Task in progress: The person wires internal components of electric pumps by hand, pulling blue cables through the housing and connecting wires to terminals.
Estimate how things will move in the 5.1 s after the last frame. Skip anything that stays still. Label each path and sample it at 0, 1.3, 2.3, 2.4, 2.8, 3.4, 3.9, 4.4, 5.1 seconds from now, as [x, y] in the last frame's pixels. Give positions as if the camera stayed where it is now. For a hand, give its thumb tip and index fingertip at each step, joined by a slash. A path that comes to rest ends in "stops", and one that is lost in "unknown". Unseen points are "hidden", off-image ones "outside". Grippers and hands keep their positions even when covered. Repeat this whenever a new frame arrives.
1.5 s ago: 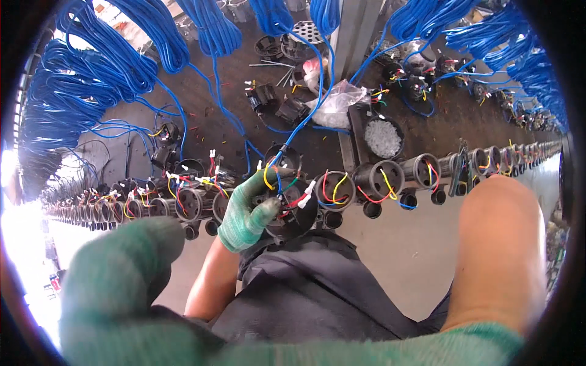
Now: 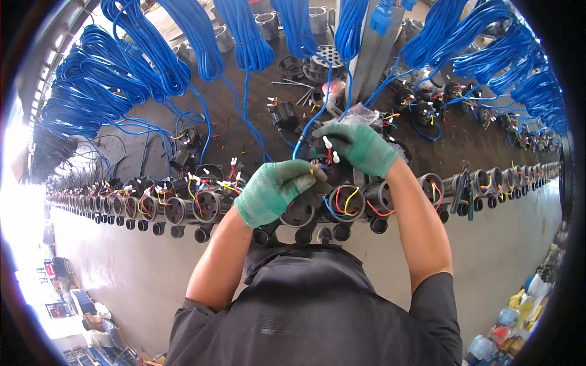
black pump cover with capacitor and leads: [324, 152] [322, 179] stops
yellow pump lead wire: [351, 198] [350, 207] [342, 209] stops
blue power cable: [309, 124] [286, 135] stops
left hand: [314, 178]/[322, 173] [337, 194]/[341, 186] [341, 206]/[345, 199] [341, 209]/[345, 201] [338, 213]/[344, 205] [338, 214]/[344, 205] [340, 215]/[345, 206] [336, 213]/[341, 206] [343, 211]/[345, 204]
right hand: [330, 144]/[321, 134] [362, 207]/[366, 201] [351, 208]/[351, 202] [350, 211]/[351, 208] [354, 214]/[353, 211] [350, 213]/[348, 220] [355, 216]/[352, 211] [380, 164]/[380, 161] [403, 167]/[402, 163]

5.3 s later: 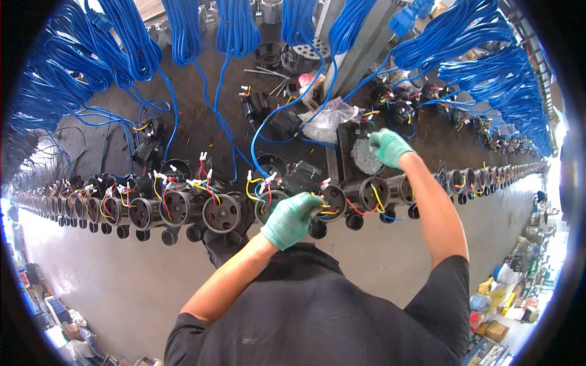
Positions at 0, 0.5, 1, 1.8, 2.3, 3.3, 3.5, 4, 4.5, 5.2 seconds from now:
green-handled crimping pliers: [442, 179] [442, 179] [442, 179] [439, 178] [336, 224] [333, 227] [400, 188] [409, 169] [412, 185] [412, 185]
small translucent crimp cap: [370, 135] [339, 203] [319, 205] [313, 206] [316, 207] [315, 206] [313, 210] [315, 217] [314, 219] hidden
yellow pump lead wire: [328, 211] [325, 211] [320, 209] [324, 212] [317, 211] [322, 212] [323, 212] [324, 212] [310, 200] hidden
left hand: [318, 209]/[320, 201] [313, 209]/[316, 201] [313, 208]/[318, 202] [310, 206]/[314, 202] [312, 207]/[314, 203] [309, 213]/[313, 206] [307, 211]/[312, 207] [309, 217]/[317, 210] [308, 220]/[317, 213] [307, 202]/[315, 194]
right hand: [371, 148]/[369, 143] [337, 207]/[339, 201] [323, 210]/[325, 203] [430, 191]/[451, 167] [339, 242]/[345, 206] [337, 248]/[335, 203] [390, 211]/[403, 176] [387, 187]/[392, 176] [320, 202]/[316, 204] [321, 210]/[326, 203]

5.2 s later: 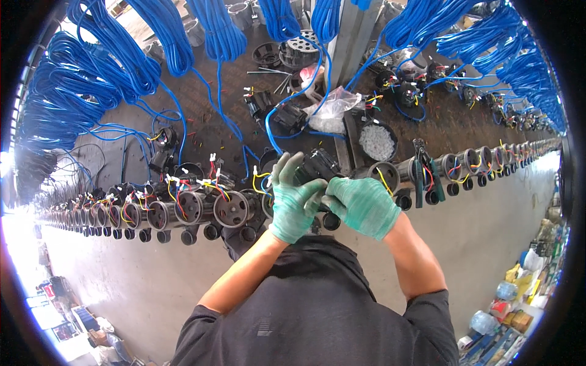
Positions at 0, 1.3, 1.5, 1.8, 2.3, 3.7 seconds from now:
thin blue pump lead wire: hidden [352, 202] [350, 203] [353, 202] [338, 200] [336, 200]
right hand: [330, 199]/[335, 192] [344, 208]/[345, 205] [346, 207]/[348, 204] [371, 203]/[369, 190] [352, 197]/[343, 191] [346, 186]/[343, 190]

